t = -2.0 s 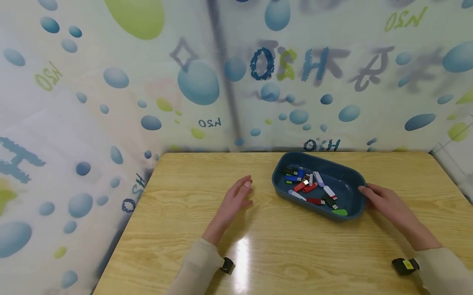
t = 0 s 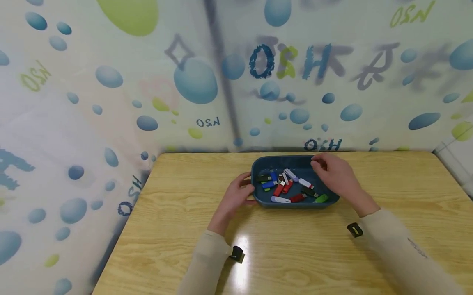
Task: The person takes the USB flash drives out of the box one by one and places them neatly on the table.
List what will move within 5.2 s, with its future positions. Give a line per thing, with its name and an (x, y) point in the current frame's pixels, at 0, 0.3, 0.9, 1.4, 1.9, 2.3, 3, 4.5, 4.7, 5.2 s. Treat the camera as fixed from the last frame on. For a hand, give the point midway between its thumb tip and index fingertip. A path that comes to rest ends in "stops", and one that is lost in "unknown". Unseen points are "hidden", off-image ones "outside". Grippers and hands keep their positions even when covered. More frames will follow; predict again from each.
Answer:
white and purple USB drive: (291, 175) (291, 175) (289, 173) (292, 171) (308, 168) (333, 171) (355, 190) (354, 203) stops
right hand: (309, 163) (293, 169) (288, 177) (289, 173) (306, 171) (329, 173) (352, 190) (353, 194) (349, 187) (322, 176)

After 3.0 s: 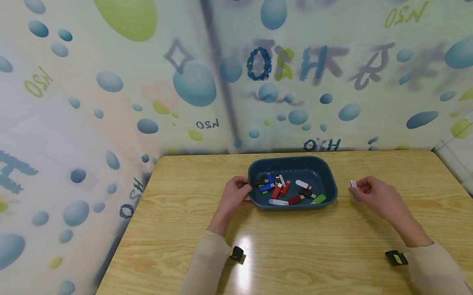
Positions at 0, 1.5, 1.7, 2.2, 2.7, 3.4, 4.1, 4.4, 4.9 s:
white and purple USB drive: (354, 189) (353, 203) stops
white USB drive: (282, 180) (282, 180) (282, 180) (282, 180) (282, 180) (282, 180) (278, 176) (279, 177) (289, 174)
right hand: (351, 189) (352, 194) (348, 186) (321, 176) (290, 175) (276, 176) (278, 175) (280, 172) (291, 170)

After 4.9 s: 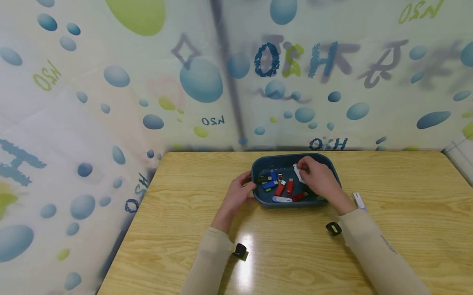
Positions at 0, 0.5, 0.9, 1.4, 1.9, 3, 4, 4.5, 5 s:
white USB drive: (299, 173) (315, 171) (345, 172) (368, 186) (373, 200) (369, 201) hidden hidden hidden
right hand: (297, 169) (313, 168) (341, 168) (366, 182) (373, 196) (368, 199) (340, 177) (321, 178) (310, 184)

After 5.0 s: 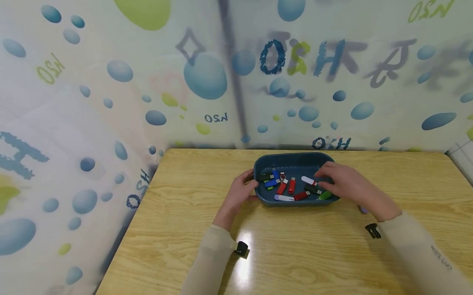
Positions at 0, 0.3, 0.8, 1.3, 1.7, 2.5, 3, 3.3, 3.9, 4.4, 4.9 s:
green USB drive: (325, 195) (325, 195) hidden hidden hidden hidden (314, 186) (317, 182) (328, 179) (345, 175) (370, 178)
right hand: (313, 184) (313, 190) (313, 198) (314, 197) (311, 196) (312, 195) (307, 188) (309, 185) (322, 181) (338, 177) (364, 182)

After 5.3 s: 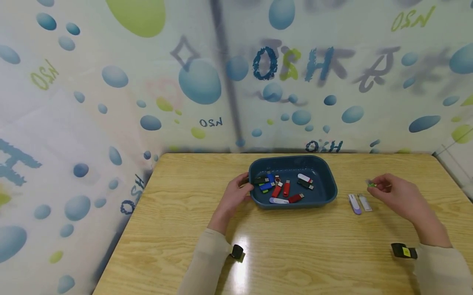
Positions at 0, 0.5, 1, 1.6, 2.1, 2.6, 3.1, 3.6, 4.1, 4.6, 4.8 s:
green USB drive: (372, 185) (376, 193) (377, 203) stops
right hand: (367, 187) (374, 194) (373, 199) (372, 200) (371, 200) (374, 189) (356, 179) (326, 182) (302, 183) (287, 183) (286, 183)

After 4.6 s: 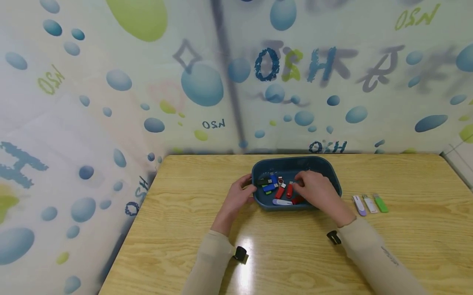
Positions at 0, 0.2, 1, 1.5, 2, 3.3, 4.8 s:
red USB drive: (290, 189) (290, 189) (290, 187) (290, 186) (292, 183) (316, 177) (374, 175)
right hand: (291, 184) (289, 184) (285, 190) (287, 190) (287, 185) (308, 179) (367, 177)

